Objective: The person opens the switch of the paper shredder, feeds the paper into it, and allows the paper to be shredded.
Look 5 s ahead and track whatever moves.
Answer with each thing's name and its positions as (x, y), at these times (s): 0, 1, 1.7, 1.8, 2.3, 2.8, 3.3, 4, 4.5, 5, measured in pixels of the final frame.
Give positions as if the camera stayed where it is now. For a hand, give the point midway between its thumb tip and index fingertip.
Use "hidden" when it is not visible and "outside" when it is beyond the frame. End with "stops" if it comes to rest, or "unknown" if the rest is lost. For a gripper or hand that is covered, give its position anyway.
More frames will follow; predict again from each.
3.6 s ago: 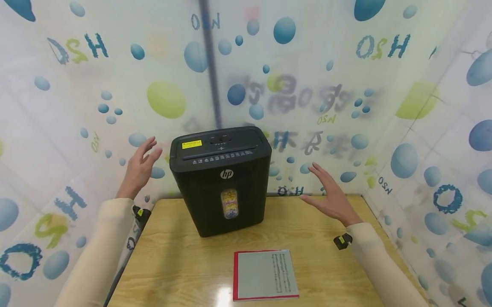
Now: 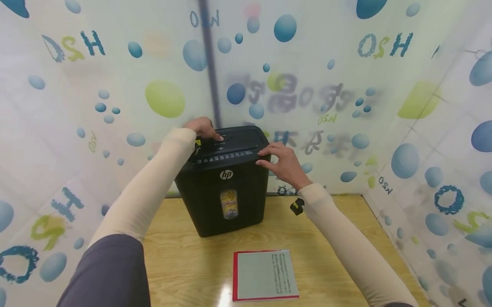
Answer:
left hand: (212, 135) (222, 124) (219, 118) (217, 121) (214, 139) (206, 160) (197, 186) (201, 219) (214, 235) (235, 252)
right hand: (254, 160) (254, 159) (254, 159) (254, 159) (262, 161) (288, 163) (304, 184) (300, 212) (291, 230) (280, 248)

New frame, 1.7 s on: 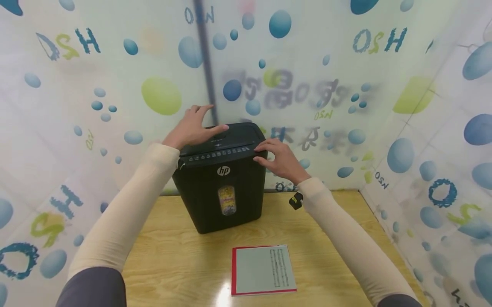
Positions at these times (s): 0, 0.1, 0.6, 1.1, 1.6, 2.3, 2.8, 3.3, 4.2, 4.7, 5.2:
left hand: (215, 115) (213, 118) (210, 136) (202, 157) (194, 183) (198, 216) (212, 231) (233, 248) (248, 275) stops
right hand: (251, 156) (251, 156) (259, 158) (284, 159) (301, 180) (297, 208) (288, 225) (278, 244) (270, 268) (270, 271) (270, 276)

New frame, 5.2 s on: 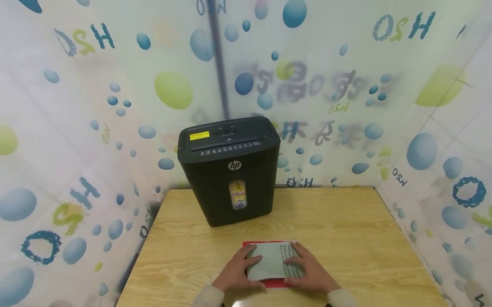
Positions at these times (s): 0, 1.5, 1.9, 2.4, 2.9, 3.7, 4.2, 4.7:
gray-green printed paper sheet: (273, 260) (273, 243) (271, 230) (267, 215) (262, 198) (254, 167) (244, 145) (233, 122)
left hand: (260, 271) (243, 239) (241, 228) (236, 212) (228, 198) (216, 168) (203, 146) (200, 119)
right hand: (280, 271) (290, 233) (290, 221) (287, 206) (285, 192) (279, 158) (271, 133) (260, 110)

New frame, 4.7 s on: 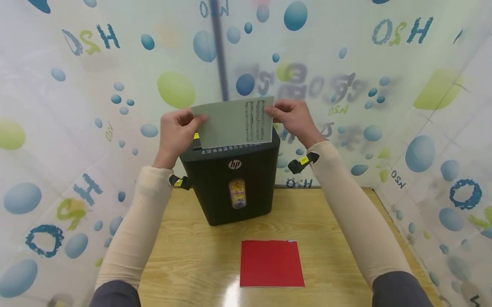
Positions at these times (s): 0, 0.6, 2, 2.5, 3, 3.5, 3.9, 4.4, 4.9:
gray-green printed paper sheet: (234, 122) (227, 122) (227, 132) (228, 136) (229, 139) (230, 141) hidden hidden hidden
left hand: (202, 118) (196, 118) (194, 133) (198, 138) (203, 131) (201, 126) (196, 135) (187, 150) (186, 175)
right hand: (260, 110) (249, 110) (253, 126) (252, 130) (244, 123) (247, 122) (259, 128) (279, 142) (295, 166)

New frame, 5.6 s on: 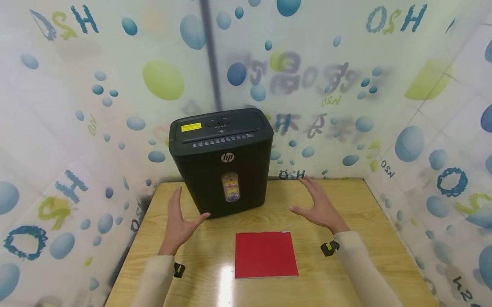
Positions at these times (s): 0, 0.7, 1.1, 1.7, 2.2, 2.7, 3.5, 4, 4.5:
left hand: (189, 201) (219, 224) (235, 235) (246, 249) (246, 252) (246, 253) (247, 251) (246, 249) (242, 248)
right hand: (291, 193) (284, 221) (279, 235) (275, 250) (276, 249) (275, 247) (279, 241) stops

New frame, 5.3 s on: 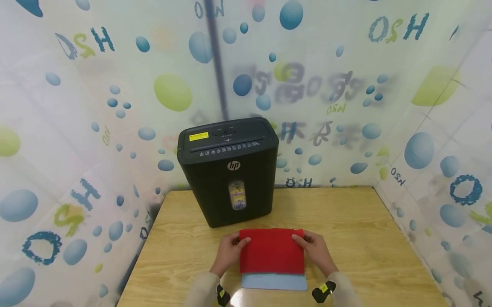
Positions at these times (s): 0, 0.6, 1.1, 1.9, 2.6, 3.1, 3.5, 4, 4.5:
red paper sheet: (272, 251) (270, 233) (265, 216) (257, 191) (248, 163) (239, 139) (234, 127) (227, 123) (225, 125)
left hand: (246, 240) (243, 227) (237, 211) (227, 185) (215, 156) (204, 129) (198, 113) (192, 110) (191, 113)
right hand: (288, 236) (287, 219) (285, 202) (280, 177) (273, 146) (265, 120) (260, 104) (251, 101) (247, 105)

